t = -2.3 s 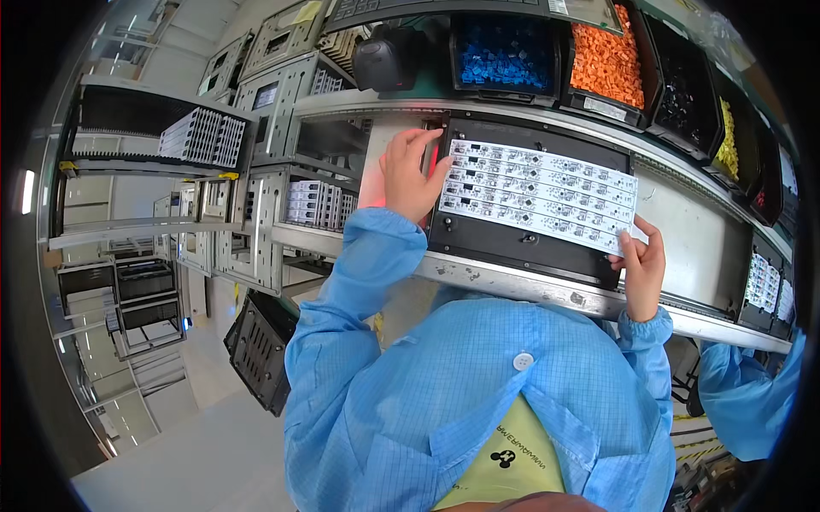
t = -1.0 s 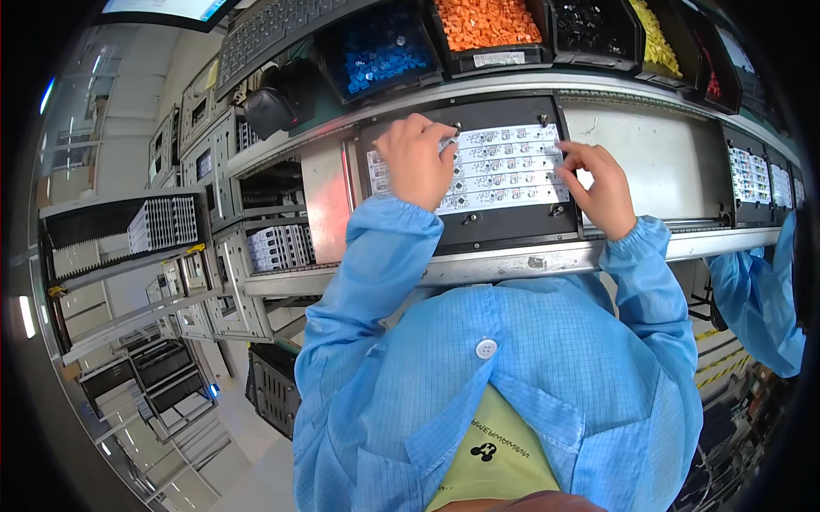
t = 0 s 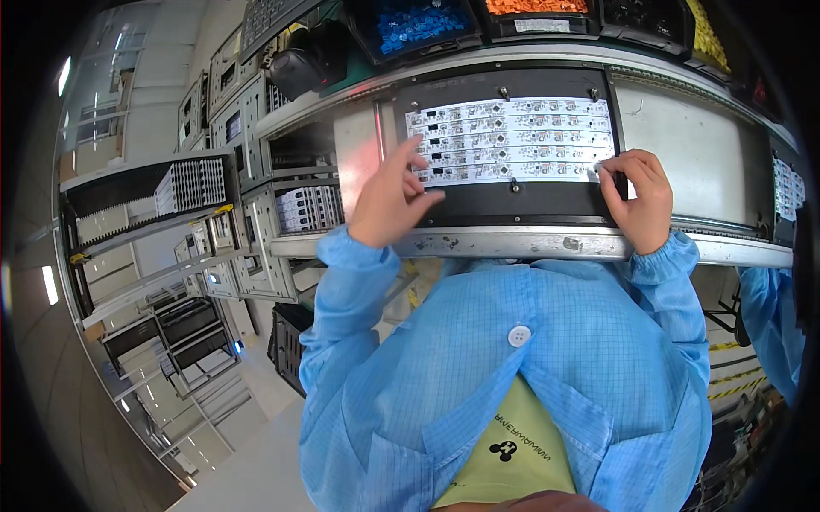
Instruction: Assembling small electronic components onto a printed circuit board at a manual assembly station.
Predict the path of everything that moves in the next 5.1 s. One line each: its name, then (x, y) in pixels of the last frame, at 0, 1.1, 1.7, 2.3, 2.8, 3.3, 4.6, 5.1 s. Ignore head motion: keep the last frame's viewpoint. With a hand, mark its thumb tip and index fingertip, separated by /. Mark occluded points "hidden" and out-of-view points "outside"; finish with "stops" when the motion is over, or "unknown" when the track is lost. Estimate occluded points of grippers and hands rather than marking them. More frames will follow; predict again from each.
small black component: hidden hidden hidden hidden hidden (500, 83) (543, 101) (569, 99)
left hand: (434, 197)/(423, 143) (457, 483)/outside unknown
right hand: (609, 174)/(610, 168) outside (534, 97)/(528, 84) (630, 35)/(625, 15) (543, 82)/(545, 77) (554, 101)/(544, 88) (531, 92)/(530, 82) (574, 108)/(581, 93)

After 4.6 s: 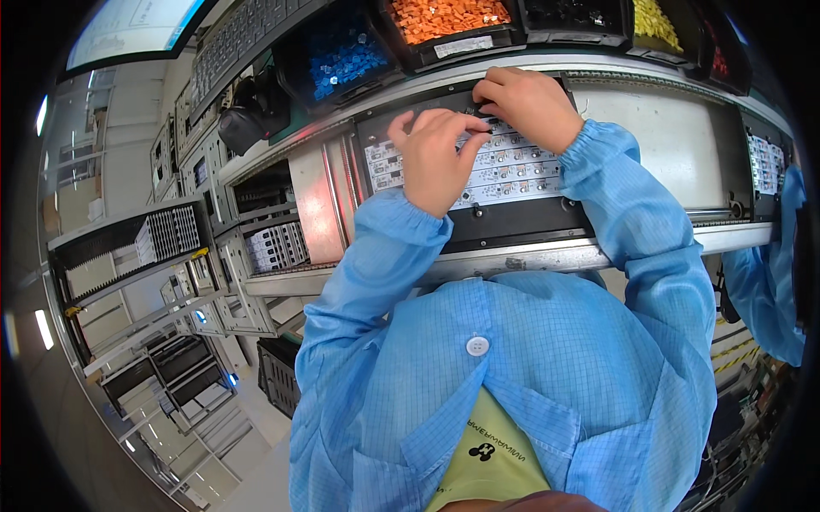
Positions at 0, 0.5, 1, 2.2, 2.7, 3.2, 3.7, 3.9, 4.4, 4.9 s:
small black component: (489, 128) (518, 122) stops
small black component: hidden (534, 113) (517, 124) (509, 143) (511, 138) (524, 133) stops
small black component: hidden hidden (471, 107) (502, 149) (502, 150) (517, 151) (529, 149) stops
left hand: (484, 136)/(481, 134) (494, 136)/(496, 136) (475, 116)/(474, 109) (494, 159)/(496, 149) (499, 161)/(499, 150) (513, 166)/(515, 166) (511, 176)/(527, 174) (508, 175)/(522, 170) (498, 160)/(508, 153) (499, 160)/(508, 158)
right hand: (487, 108)/(485, 98) (532, 119)/(538, 103) (531, 133)/(521, 125) (523, 149)/(523, 140) (524, 150)/(524, 144) (565, 21)/(561, 9) outside (555, 18)/(553, 16) (549, 177)/(542, 163) (550, 182)/(543, 174)

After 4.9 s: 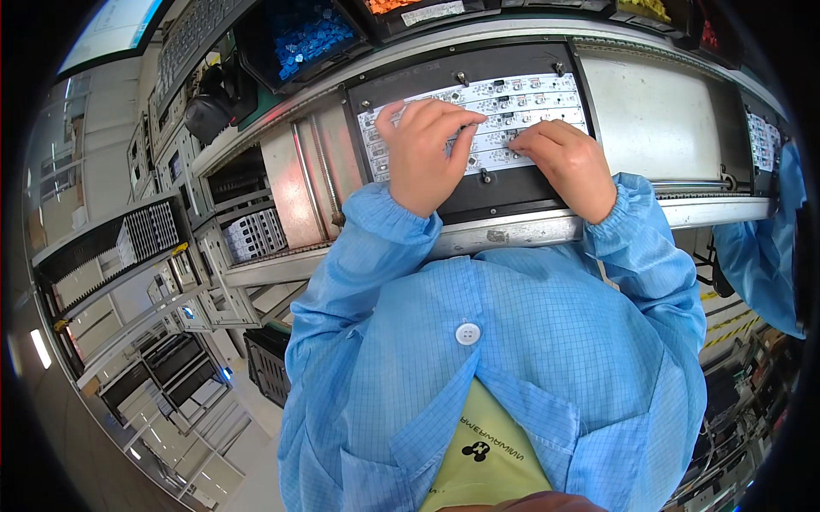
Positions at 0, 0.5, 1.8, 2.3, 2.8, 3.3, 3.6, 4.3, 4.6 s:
small black component: (511, 147) (516, 147) hidden (544, 138) stops
small yellow component: hidden hidden hidden hidden hidden hidden hidden (590, 25) (555, 37)
left hand: (471, 129)/(480, 126) (476, 118)/(485, 112) outside outside outside outside outside (586, 11)/(593, 30) (554, 38)/(565, 40)
right hand: (528, 151)/(520, 143) (536, 155)/(520, 146) (670, 5)/outside unknown

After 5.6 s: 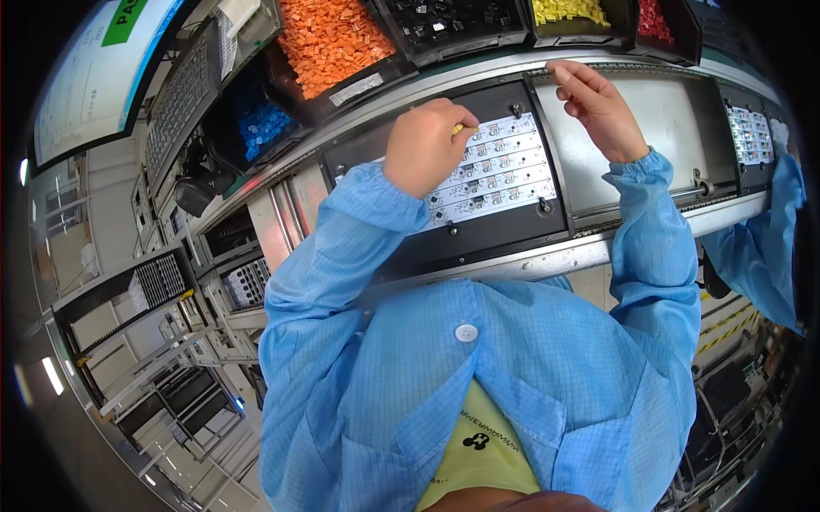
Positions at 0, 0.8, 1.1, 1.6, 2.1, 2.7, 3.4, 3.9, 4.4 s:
small yellow component: hidden hidden hidden hidden hidden (459, 109) (458, 120) (470, 131) (476, 142)
small red component: hidden hidden hidden (504, 109) (494, 114) (485, 122) stops
left hand: (472, 134)/(470, 130) (475, 132)/(477, 129) (464, 138)/(467, 134) (473, 107)/(476, 92) (480, 105)/(487, 97) (457, 115)/(463, 103) (456, 132)/(454, 120) (464, 138)/(462, 129) (472, 144)/(473, 142)
right hand: (560, 72)/(544, 67) (544, 91)/(522, 82) (533, 94)/(517, 82) (510, 118)/(503, 108) (507, 116)/(498, 104) (498, 126)/(491, 115) (495, 122)/(489, 116) (503, 123)/(488, 114) (554, 77)/(531, 61)

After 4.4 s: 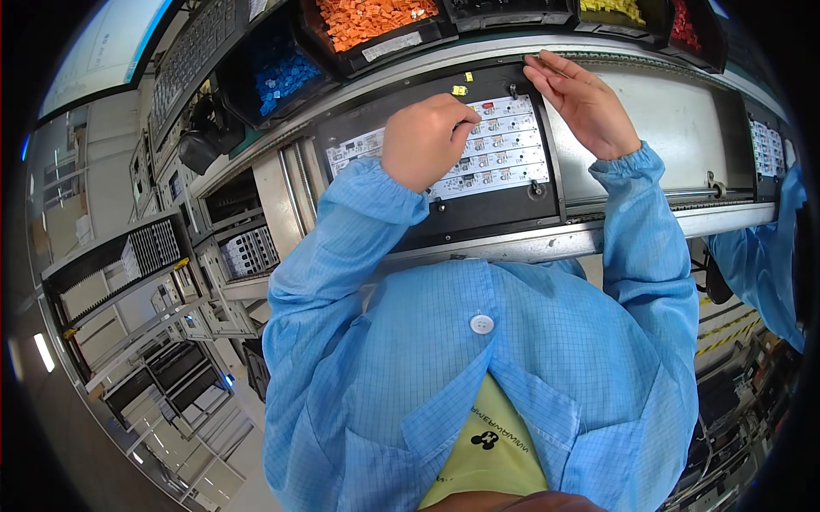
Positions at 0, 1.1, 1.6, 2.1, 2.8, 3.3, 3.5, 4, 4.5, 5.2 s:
small yellow component: hidden (447, 90) (449, 103) (462, 117) (479, 139) stops
small yellow component: (459, 90) (459, 90) (459, 90) (459, 90) (459, 90) (459, 90) (459, 90) (460, 92) (482, 157) (485, 156)
small red component: hidden (504, 95) (492, 110) (485, 120) stops
small red component: hidden hidden hidden hidden hidden hidden hidden (509, 106) (515, 110) (501, 124)
left hand: (472, 125)/(473, 123) (451, 93)/(451, 83) (445, 109)/(455, 101) (457, 125)/(462, 116) (477, 142)/(477, 139) (475, 145)/(480, 141) (474, 152)/(480, 146) (467, 98)/(464, 85) (484, 161)/(484, 154) (483, 160)/(486, 158)
right hand: (555, 69)/(534, 53) (514, 98)/(498, 90) (507, 115)/(505, 109) (505, 122)/(500, 114) (543, 84)/(522, 69) (532, 85)/(510, 73) (525, 87)/(507, 86) (523, 108)/(506, 98) (522, 115)/(514, 107) (512, 132)/(511, 122)

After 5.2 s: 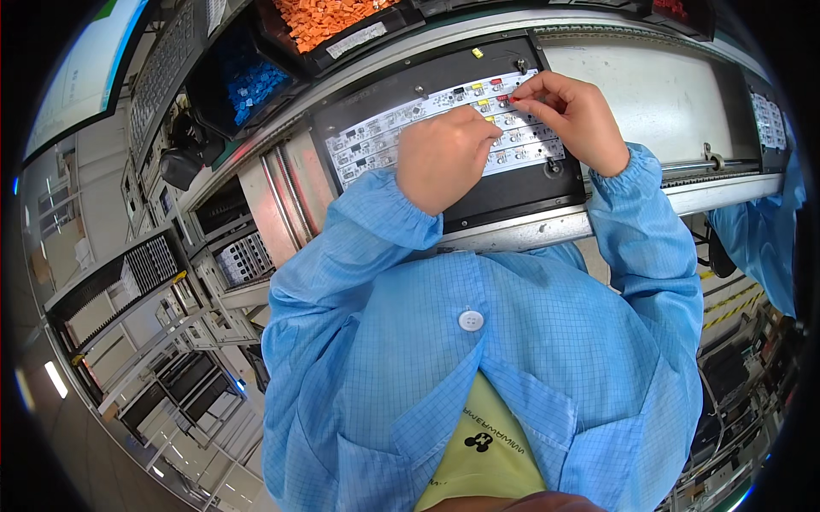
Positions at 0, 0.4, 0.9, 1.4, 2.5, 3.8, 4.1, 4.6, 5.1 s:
small yellow component: (477, 52) (477, 52) (477, 52) (477, 52) (493, 52) (498, 142) (501, 142) (523, 151) (542, 152)
small red component: (512, 99) (506, 107) (508, 113) (529, 113) stops
left hand: (493, 140)/(495, 138) (491, 139)/(497, 136) (494, 138)/(497, 136) (497, 136)/(499, 136) (477, 57)/(490, 49) (489, 149)/(489, 138) (493, 147)/(495, 131) (510, 154)/(510, 145) (526, 148)/(525, 146)
right hand: (521, 108)/(518, 98) (520, 110)/(517, 101) (522, 115)/(518, 105) (548, 95)/(530, 74) (562, 88)/(533, 88) (538, 129)/(539, 121) (540, 129)/(541, 122) (562, 125)/(551, 104) (597, 84)/(576, 75)

